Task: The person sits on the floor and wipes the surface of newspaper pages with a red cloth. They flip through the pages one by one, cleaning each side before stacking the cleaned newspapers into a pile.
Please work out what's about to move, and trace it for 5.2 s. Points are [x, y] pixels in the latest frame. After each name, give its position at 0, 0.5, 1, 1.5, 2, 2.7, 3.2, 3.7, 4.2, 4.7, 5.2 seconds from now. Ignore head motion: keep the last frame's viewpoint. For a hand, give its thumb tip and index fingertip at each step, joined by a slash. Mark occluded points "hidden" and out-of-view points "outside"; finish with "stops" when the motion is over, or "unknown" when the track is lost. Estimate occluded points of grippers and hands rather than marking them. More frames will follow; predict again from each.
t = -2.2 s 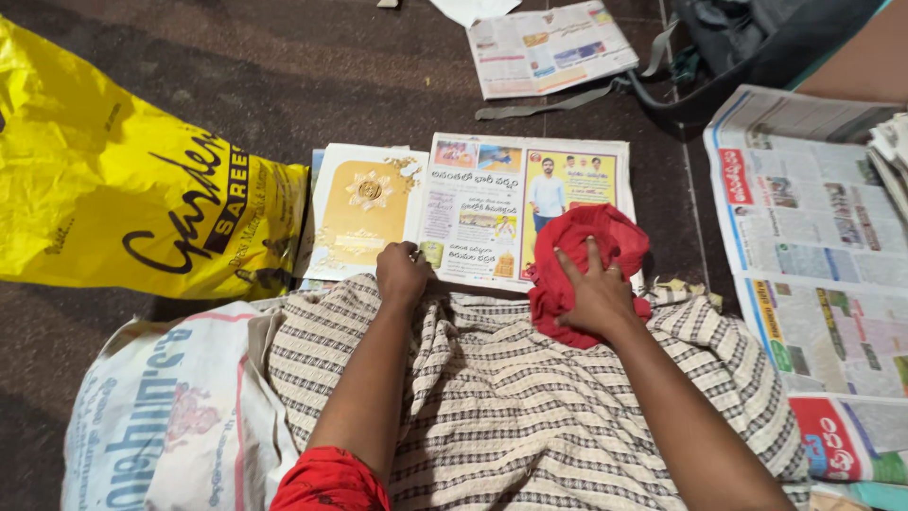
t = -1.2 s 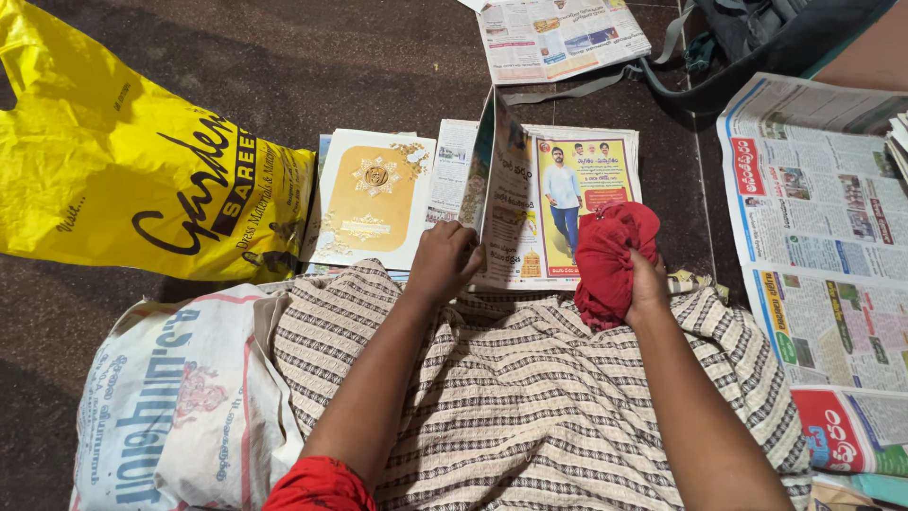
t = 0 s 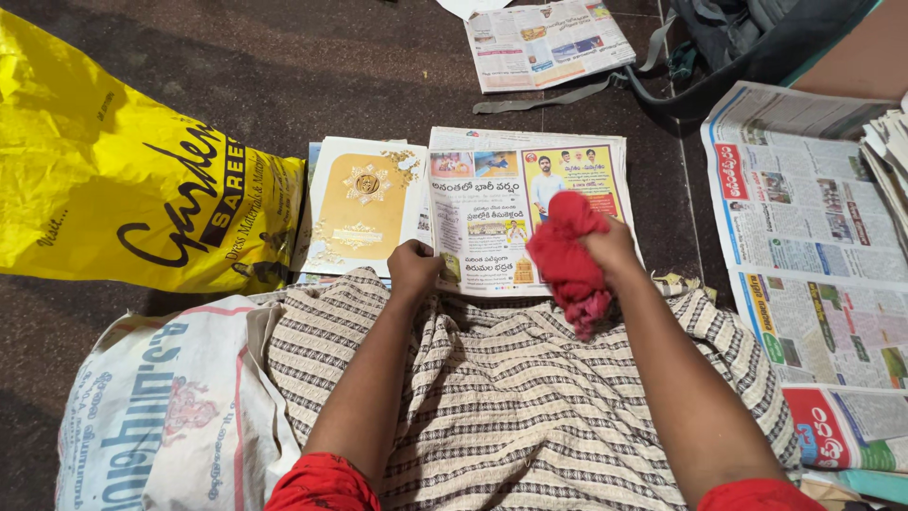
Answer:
red cloth: [570, 258] [556, 241] [542, 242] [512, 241] [535, 237] [530, 164] [546, 226] [547, 266] [610, 262] [641, 258] [673, 244]
folded newspaper with yellow advert: [528, 216] [524, 218] [527, 218] [531, 220] [524, 223] [520, 219] [517, 232] [527, 229] [525, 229] [532, 198] [526, 265]
left hand: [440, 261]/[428, 254] [438, 263]/[431, 247] [439, 267]/[436, 254] [430, 262]/[426, 251] [429, 255]/[425, 249] [432, 268]/[422, 223] [430, 269]/[421, 228] [432, 261]/[429, 248] [446, 260]/[437, 242] [412, 223]/[401, 219] [429, 266]/[432, 261]
right hand: [575, 234]/[576, 216] [542, 262]/[551, 221] [524, 225]/[549, 205] [502, 238]/[508, 209] [514, 231]/[529, 202] [518, 158]/[528, 130] [533, 219]/[546, 194] [536, 263]/[544, 231] [602, 264]/[634, 227] [655, 249]/[693, 233] [665, 255]/[701, 232]

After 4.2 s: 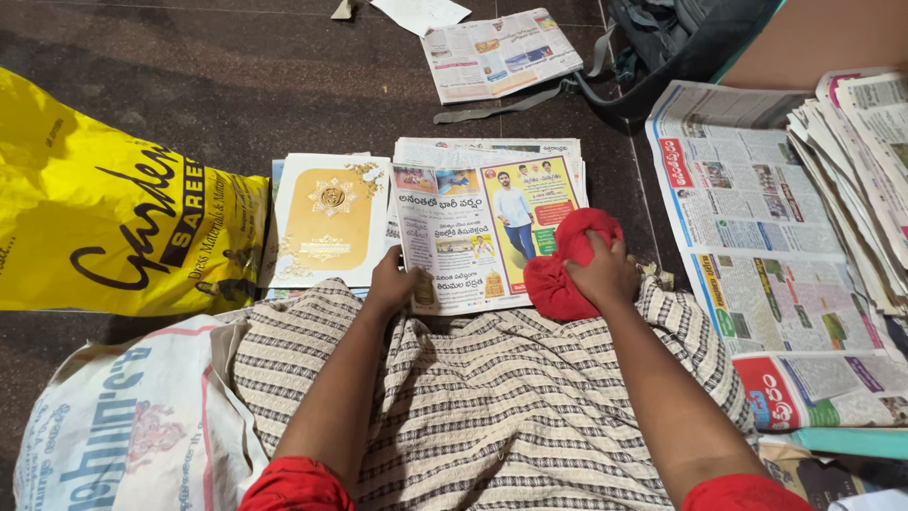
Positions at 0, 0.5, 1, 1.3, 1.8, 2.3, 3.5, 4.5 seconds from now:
red cloth: [573, 264] [602, 260] [625, 246] [677, 169] [541, 242] [422, 253] [421, 186] [577, 247]
folded newspaper with yellow advert: [491, 236] [494, 206] [494, 270] [497, 246] [499, 242] [500, 246] [506, 239] [491, 249]
left hand: [417, 269]/[408, 252] [381, 234]/[370, 230] [401, 275]/[405, 271] [415, 283]/[403, 248] [412, 289]/[409, 268] [412, 283]/[401, 272] [407, 277]/[409, 278] [421, 278]/[410, 263]
right hand: [565, 265]/[592, 229] [614, 249]/[647, 233] [622, 254]/[651, 231] [672, 201]/[686, 178] [527, 245]/[560, 218] [428, 297]/[407, 263] [440, 220]/[425, 196] [572, 267]/[570, 236]

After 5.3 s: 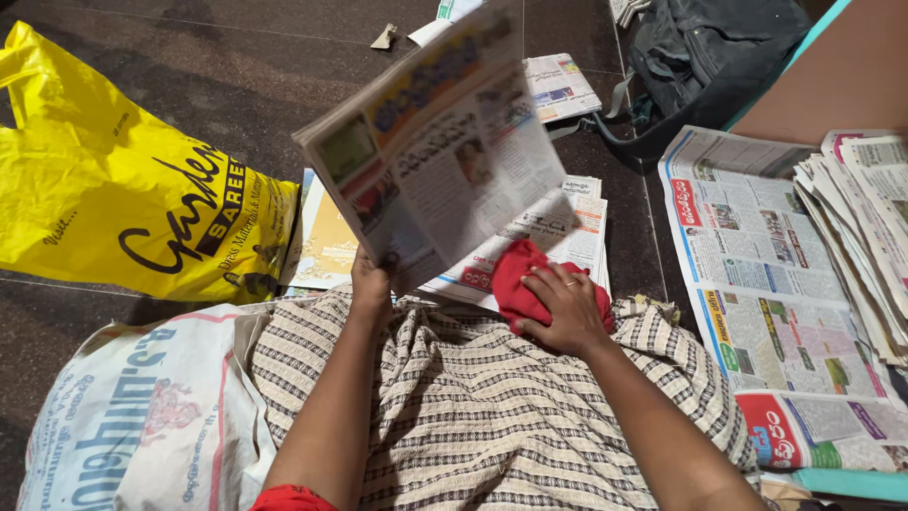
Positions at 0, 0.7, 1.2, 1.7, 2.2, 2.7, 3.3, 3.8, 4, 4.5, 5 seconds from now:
red cloth: [545, 290] [572, 293] [572, 293] [572, 293] [572, 293] [572, 293] [572, 293] [565, 258] [559, 263] [601, 255] [569, 257]
folded newspaper with yellow advert: [437, 149] [491, 267] [477, 267] [459, 272] [646, 189] outside outside [872, 175] stops
folded newspaper with red masthead: [546, 234] [546, 234] [546, 234] [546, 234] [546, 234] [546, 234] [546, 234] [546, 234] [535, 193] [533, 194] [516, 197]
left hand: [395, 260]/[388, 238] [399, 263]/[386, 266] [390, 260]/[385, 260] [408, 247]/[400, 244] [379, 240]/[354, 233] [385, 233]/[364, 225] [389, 242]/[373, 229] [416, 272]/[407, 260] [407, 262]/[401, 260] [464, 288]/[470, 279] [405, 262]/[392, 251]
right hand: [522, 319]/[529, 279] [659, 256]/[615, 274] [593, 264]/[582, 273] [560, 296]/[554, 287] [744, 300]/[751, 283] outside outside [519, 305]/[539, 259] [523, 323]/[533, 268] [595, 270]/[637, 260] [539, 301]/[561, 249]

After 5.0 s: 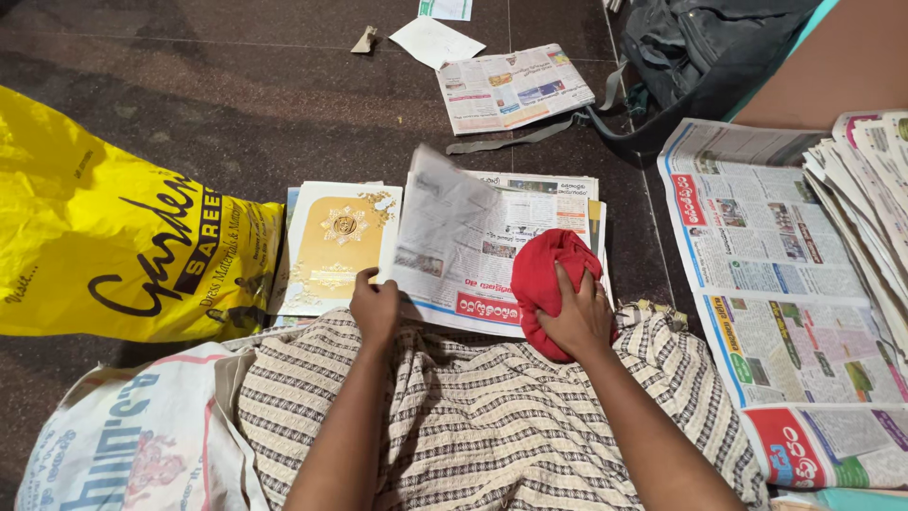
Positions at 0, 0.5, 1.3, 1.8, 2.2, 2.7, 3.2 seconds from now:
red cloth: [559, 288] [564, 267] [562, 249] [420, 243] [525, 211] [582, 263] [589, 283]
folded newspaper with red masthead: [482, 253] [504, 266] [491, 261] [507, 258] [486, 260] [501, 266] [499, 272]
left hand: [394, 282]/[380, 270] [431, 310]/[412, 277] [424, 308]/[392, 270] [426, 310]/[399, 272] [425, 314]/[395, 270] [436, 318]/[409, 273] [402, 280]/[404, 270]
right hand: [537, 315]/[557, 259] [569, 265]/[587, 230] [562, 264]/[590, 233] [425, 283]/[419, 241] [529, 232]/[548, 196] [590, 274]/[613, 241] [592, 286]/[618, 252]

